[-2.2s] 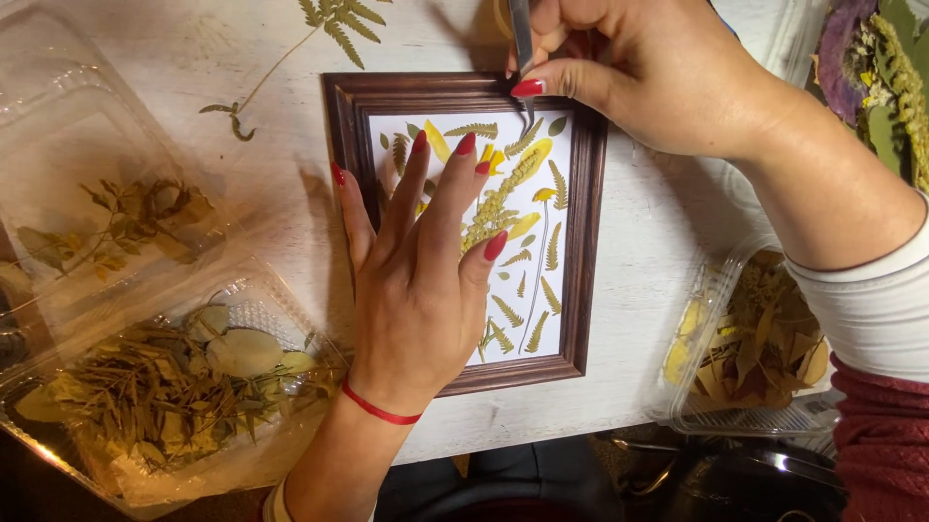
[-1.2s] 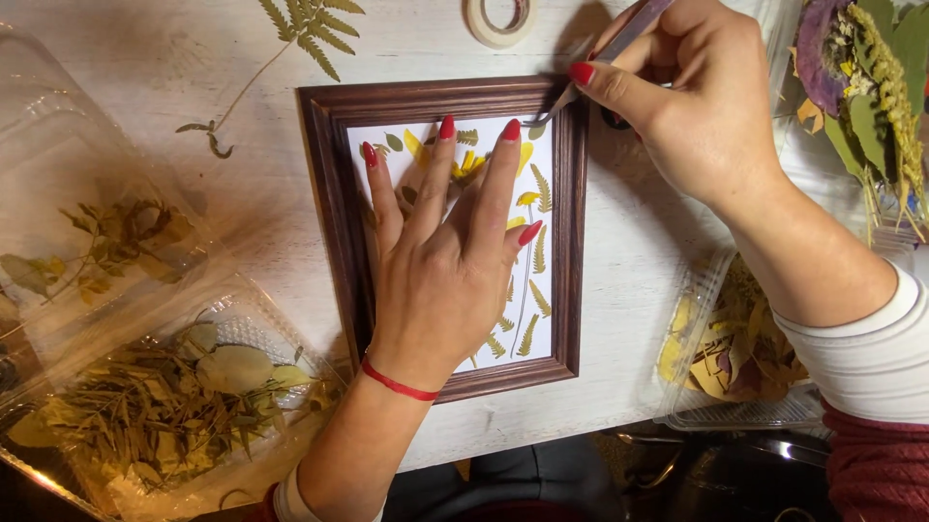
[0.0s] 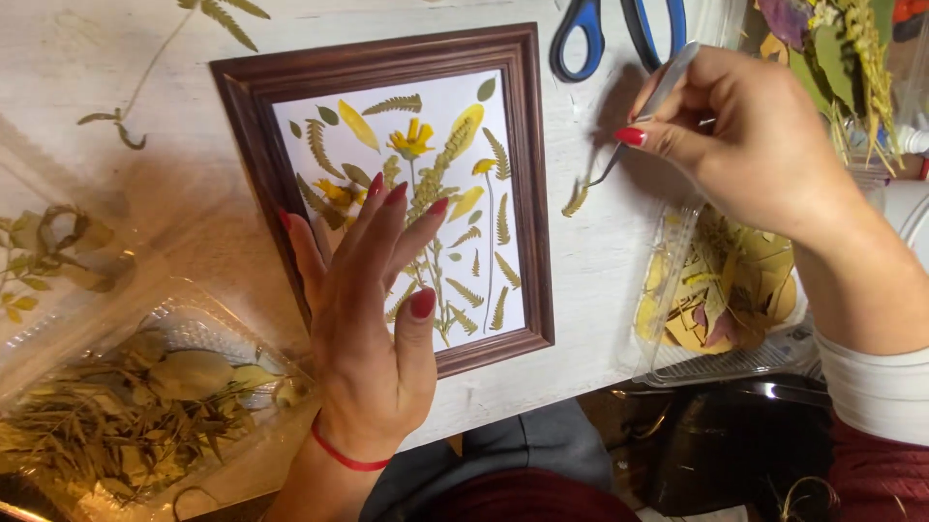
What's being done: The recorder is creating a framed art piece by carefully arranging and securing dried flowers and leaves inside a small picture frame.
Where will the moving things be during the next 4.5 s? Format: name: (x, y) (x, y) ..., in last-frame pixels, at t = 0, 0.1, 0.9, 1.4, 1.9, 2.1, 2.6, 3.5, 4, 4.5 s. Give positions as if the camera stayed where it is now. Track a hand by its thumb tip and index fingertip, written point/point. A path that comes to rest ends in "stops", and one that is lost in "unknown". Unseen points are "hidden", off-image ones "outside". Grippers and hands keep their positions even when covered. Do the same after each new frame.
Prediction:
metal tweezers: (646, 109) (642, 113) (608, 179) (634, 237) (621, 235) (618, 232) (601, 211) (578, 230) (570, 222) (574, 194)
small dried fern leaflet: (576, 200) (573, 201) (561, 186) (552, 173) (552, 173) (552, 173) (552, 173) (552, 173) (552, 173) hidden
left hand: (424, 285)/(391, 196) (436, 288)/(411, 204) (385, 291)/(461, 232) (388, 300)/(473, 248) (390, 291)/(471, 248) (386, 292)/(471, 244) (340, 262)/(454, 227) (336, 246)/(447, 224) (331, 254)/(442, 192) (348, 252)/(346, 203)
right hand: (648, 129)/(656, 116) (638, 136)/(653, 123) (587, 199)/(599, 174) (569, 222)/(626, 208) (550, 229)/(602, 215) (546, 226)/(599, 215) (541, 226)/(584, 210) (519, 222)/(568, 222) (515, 214)/(563, 217) (517, 206)/(558, 200)

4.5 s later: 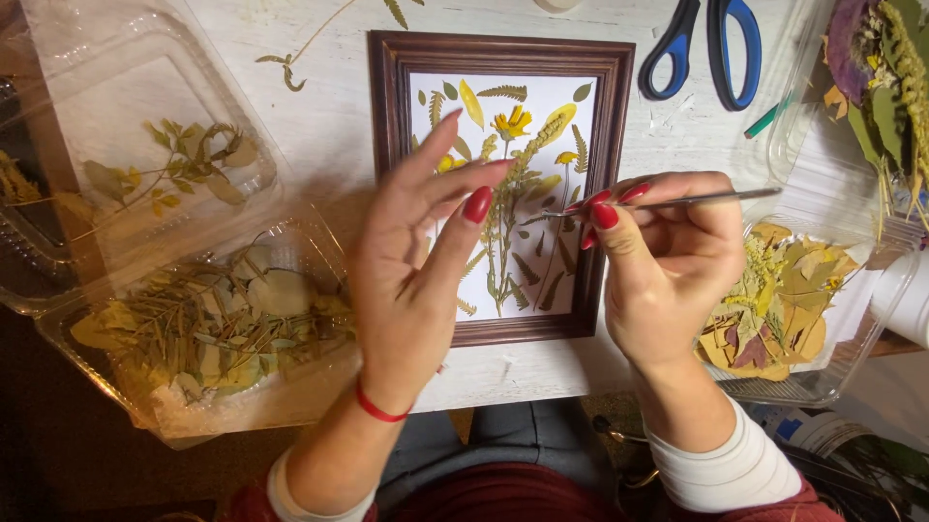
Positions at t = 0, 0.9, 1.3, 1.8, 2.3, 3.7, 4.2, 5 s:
metal tweezers: (665, 202) (646, 200) (676, 121) (653, 96) (643, 95) (638, 103) (635, 108) (799, 86)
left hand: (470, 210)/(477, 167) (505, 194)/(443, 141) (472, 218)/(423, 155) (508, 170)/(529, 73) (531, 162)/(574, 73) (535, 163)/(575, 81) (534, 164)/(573, 80) (555, 157)/(581, 85)
right hand: (607, 205)/(647, 205) (578, 208)/(614, 206) (620, 119)/(644, 116) (610, 97)/(645, 84) (600, 97)/(638, 86) (591, 101)/(630, 91) (594, 102)/(625, 95) (742, 90)/(790, 84)

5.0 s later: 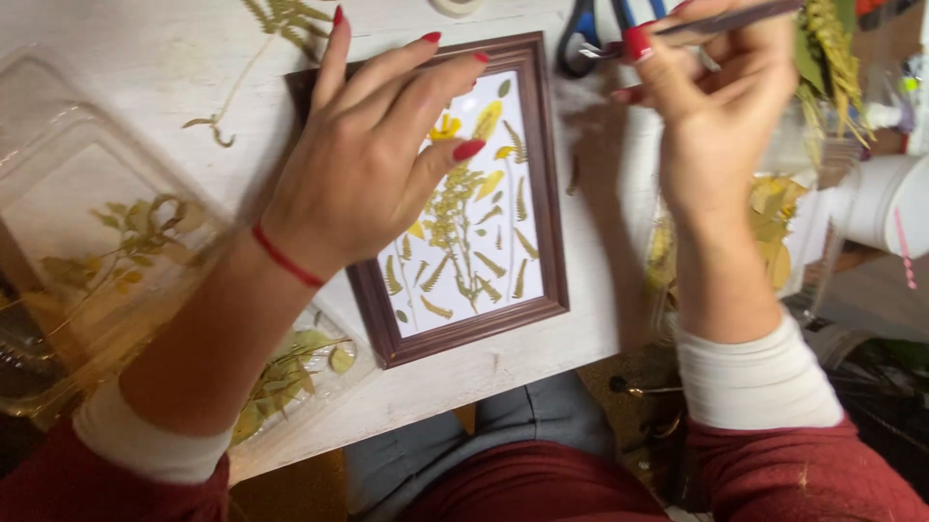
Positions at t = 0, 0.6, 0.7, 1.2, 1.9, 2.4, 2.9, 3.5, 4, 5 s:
metal tweezers: (690, 28) (634, 93) (633, 93) (622, 100) (605, 16) (582, 32) (572, 34) (570, 36) (571, 38) (534, 109)
small dried fern leaflet: (573, 174) (573, 174) (573, 174) (576, 177) (505, 82) (482, 94) (488, 84) (492, 85) (490, 83) (485, 94)
left hand: (477, 145)/(482, 72) (621, 309)/(591, 219) (624, 306)/(592, 212) (627, 305)/(594, 207) (539, 286)/(463, 189) (530, 243)/(449, 128) (531, 215)/(482, 96) (534, 214)/(482, 93) (533, 215)/(485, 101) (535, 216)/(484, 106)
right hand: (640, 43)/(681, 28) (620, 119)/(642, 63) (614, 122)/(635, 68) (603, 130)/(628, 89) (569, 40)/(621, 4) (541, 49)/(589, 16) (533, 50)/(586, 21) (532, 53)/(585, 20) (533, 53)/(586, 23) (540, 126)/(554, 108)

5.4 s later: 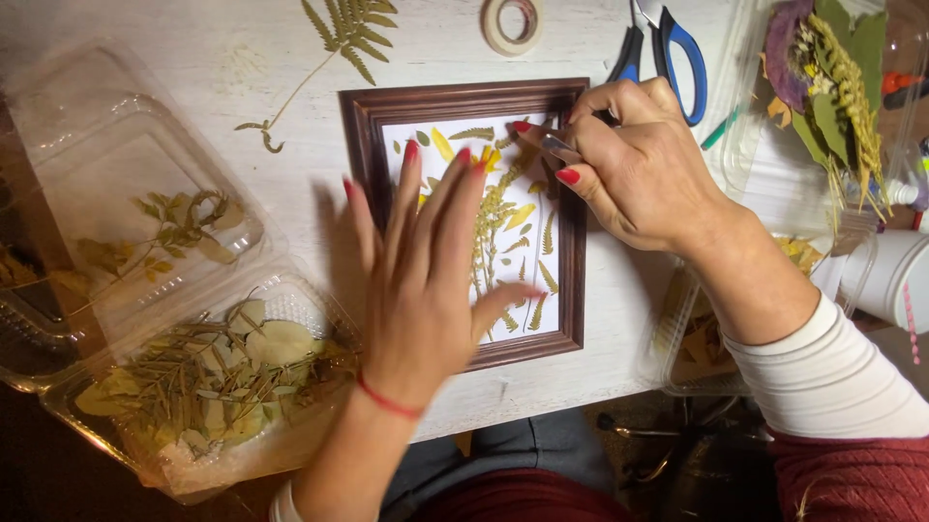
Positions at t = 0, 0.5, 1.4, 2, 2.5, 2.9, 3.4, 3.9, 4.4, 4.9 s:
metal tweezers: (560, 149) (566, 172) (559, 156) (575, 155) (571, 145) (581, 149) (585, 147) (568, 165) (556, 173) (546, 185)
left hand: (541, 298)/(476, 178) (533, 409)/(491, 348) (535, 401)/(499, 343) (540, 410)/(521, 356) stops
right hand: (560, 174)/(579, 150) (572, 185)/(568, 162) (567, 180)/(584, 158) (588, 173)/(595, 151) (584, 168)/(589, 143) (585, 171)/(600, 152) (592, 166)/(606, 145) (577, 184)/(589, 161) (574, 189)/(574, 160) (562, 202)/(548, 157)

